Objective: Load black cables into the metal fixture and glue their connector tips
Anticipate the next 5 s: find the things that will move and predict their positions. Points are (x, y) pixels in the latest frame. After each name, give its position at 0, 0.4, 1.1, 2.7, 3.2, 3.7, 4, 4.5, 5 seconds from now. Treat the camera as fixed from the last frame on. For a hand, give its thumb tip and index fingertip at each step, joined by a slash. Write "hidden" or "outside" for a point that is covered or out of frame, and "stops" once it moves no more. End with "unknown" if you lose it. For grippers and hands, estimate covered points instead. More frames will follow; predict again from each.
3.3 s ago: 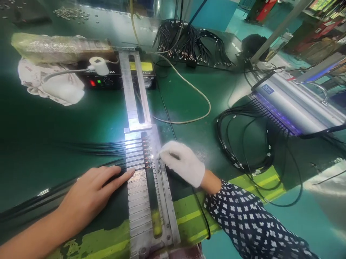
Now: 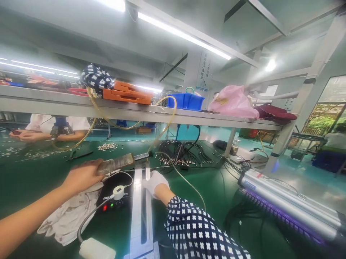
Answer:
glue dispenser syringe: (142, 156) (150, 168) (180, 165) (221, 258) outside outside outside outside outside
plastic-wrapped tube sleeve: (111, 166) (117, 173) (114, 167) (117, 187) stops
slotted metal fixture lid: (142, 209) (142, 209) (142, 209) hidden hidden outside outside outside outside
left hand: (100, 164)/(103, 162) (104, 175)/(110, 166) (112, 173)/(108, 170) unknown
right hand: (142, 181)/(147, 178) (142, 172)/(147, 176) (184, 157)/(182, 162) (214, 223)/(211, 237) (210, 231)/(209, 246) (195, 256)/outside (183, 229)/(183, 255) (183, 224)/(181, 248) (185, 228)/(182, 249)

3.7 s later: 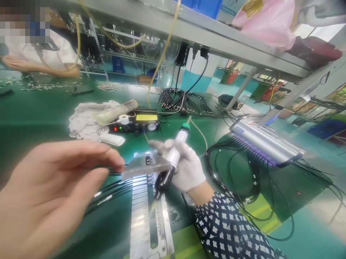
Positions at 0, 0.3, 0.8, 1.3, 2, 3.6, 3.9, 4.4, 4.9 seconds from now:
glue dispenser syringe: (172, 160) (171, 152) (170, 151) (170, 153) (169, 153) (192, 162) (178, 149) (171, 159) (163, 164)
slotted metal fixture lid: (147, 170) (148, 154) (150, 148) (149, 149) (148, 151) hidden (145, 196) stops
right hand: (174, 140)/(170, 151) (169, 132)/(167, 142) (169, 128)/(166, 139) (170, 129)/(166, 139) (169, 130)/(167, 139) (193, 150)/(186, 156) (173, 143)/(172, 143) (154, 160)/(154, 161) (152, 169)/(152, 168)

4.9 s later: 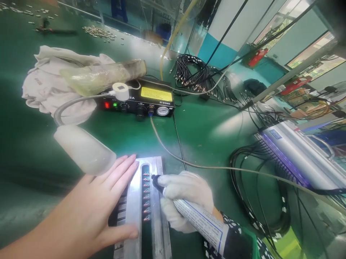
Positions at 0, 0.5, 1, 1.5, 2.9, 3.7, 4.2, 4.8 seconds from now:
glue dispenser syringe: (203, 220) (202, 219) (202, 222) (205, 226) (203, 221) (204, 228) (207, 227) (208, 230)
left hand: (133, 223)/(139, 165) (136, 221)/(138, 165) (135, 222)/(138, 164) (137, 222)/(138, 164) (135, 222)/(138, 164) outside/(143, 201) outside/(144, 200) outside/(143, 199)
right hand: (165, 196)/(166, 197) (164, 195)/(166, 195) (164, 195)/(164, 198) (165, 199)/(167, 203) (165, 196)/(165, 198) (165, 201)/(166, 204) (165, 200)/(168, 205) (166, 202)/(169, 206)

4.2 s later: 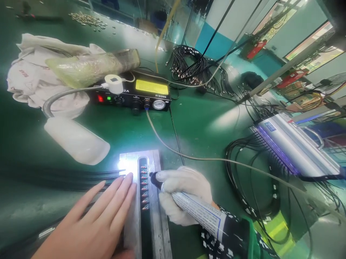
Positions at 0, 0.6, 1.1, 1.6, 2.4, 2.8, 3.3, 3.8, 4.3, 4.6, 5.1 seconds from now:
glue dispenser syringe: (201, 212) (202, 215) (202, 216) (201, 212) (205, 221) (206, 225) (207, 223) (206, 220) (207, 220) (205, 222) (207, 228)
right hand: (161, 190)/(164, 194) (162, 192)/(165, 195) (162, 192)/(165, 198) (163, 190)/(165, 194) (164, 198)/(166, 201) (165, 201)/(167, 206) (165, 200)/(167, 204) (164, 196)/(166, 200) (164, 196)/(167, 201) (163, 198)/(166, 201) (164, 203)/(167, 207)

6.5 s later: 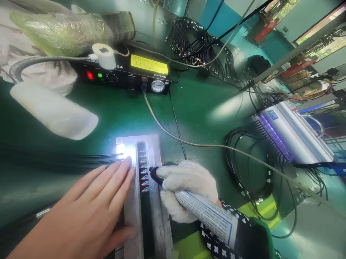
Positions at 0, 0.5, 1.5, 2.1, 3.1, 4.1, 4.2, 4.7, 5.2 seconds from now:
glue dispenser syringe: (208, 213) (210, 218) (208, 213) (209, 215) (212, 228) (214, 229) (215, 230) (214, 225) (212, 221)
right hand: (164, 188)/(167, 193) (165, 192)/(166, 197) (164, 188)/(167, 193) (165, 189)/(167, 194) (165, 202)/(165, 203) (166, 203)/(168, 204) (164, 204)/(168, 204) (168, 199)/(169, 202) (168, 195)/(169, 199)

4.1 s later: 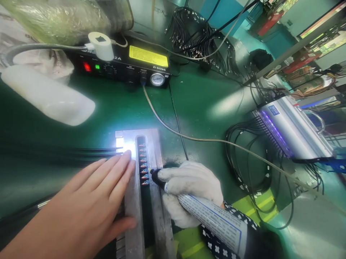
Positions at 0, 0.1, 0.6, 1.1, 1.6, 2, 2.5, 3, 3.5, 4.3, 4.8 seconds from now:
glue dispenser syringe: (213, 219) (214, 219) (213, 214) (211, 211) (213, 217) (212, 220) (224, 235) (215, 224) (216, 226) (216, 229) (218, 230)
right hand: (165, 194)/(167, 195) (164, 195)/(167, 195) (167, 190)/(169, 193) (167, 186)/(168, 191) (166, 192)/(169, 195) (167, 193)/(169, 196) (171, 200)/(172, 202) (170, 196)/(170, 201) (166, 200)/(170, 201) (165, 202)/(169, 202) (168, 201)/(170, 202)

